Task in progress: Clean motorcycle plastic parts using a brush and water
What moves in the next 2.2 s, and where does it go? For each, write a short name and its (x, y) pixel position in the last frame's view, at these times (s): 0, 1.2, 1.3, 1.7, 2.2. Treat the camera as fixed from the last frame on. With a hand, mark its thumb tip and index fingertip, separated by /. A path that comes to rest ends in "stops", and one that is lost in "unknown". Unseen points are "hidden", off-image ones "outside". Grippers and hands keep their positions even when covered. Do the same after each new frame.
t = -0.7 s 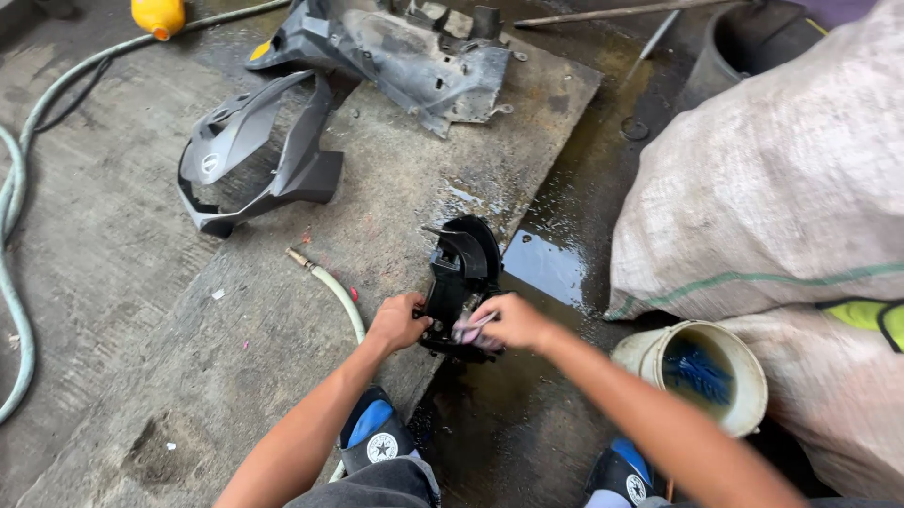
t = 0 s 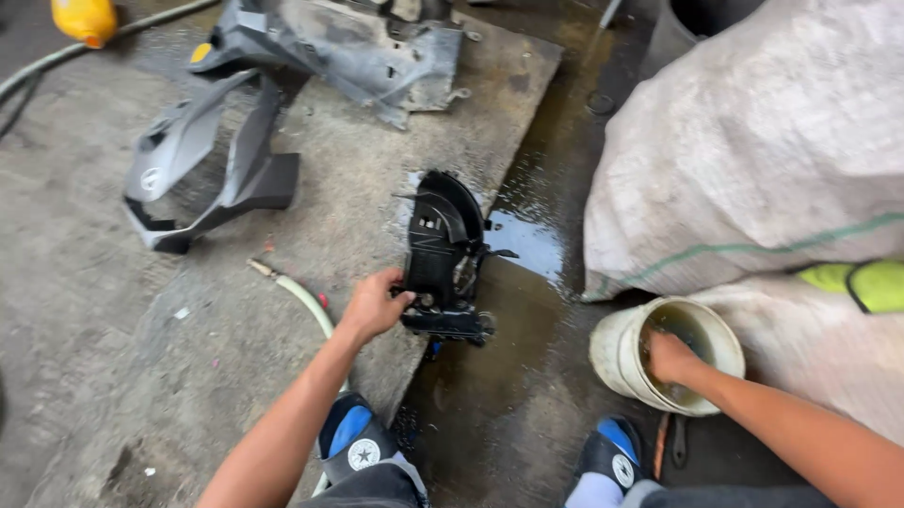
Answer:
black plastic motorcycle part: (444, 260) (430, 259) (430, 249) (423, 239) (431, 271)
pink-grey cleaning rag: hidden (424, 232) (427, 219) (455, 249) (436, 243)
left hand: (409, 296)/(407, 283) (404, 284)/(402, 276) (402, 278)/(401, 269) (412, 272)/(413, 270) (416, 301)/(424, 298)
right hand: (653, 362)/(647, 348) (436, 250)/(422, 240) (438, 241)/(425, 222) (447, 260)/(444, 246) (440, 256)/(435, 243)

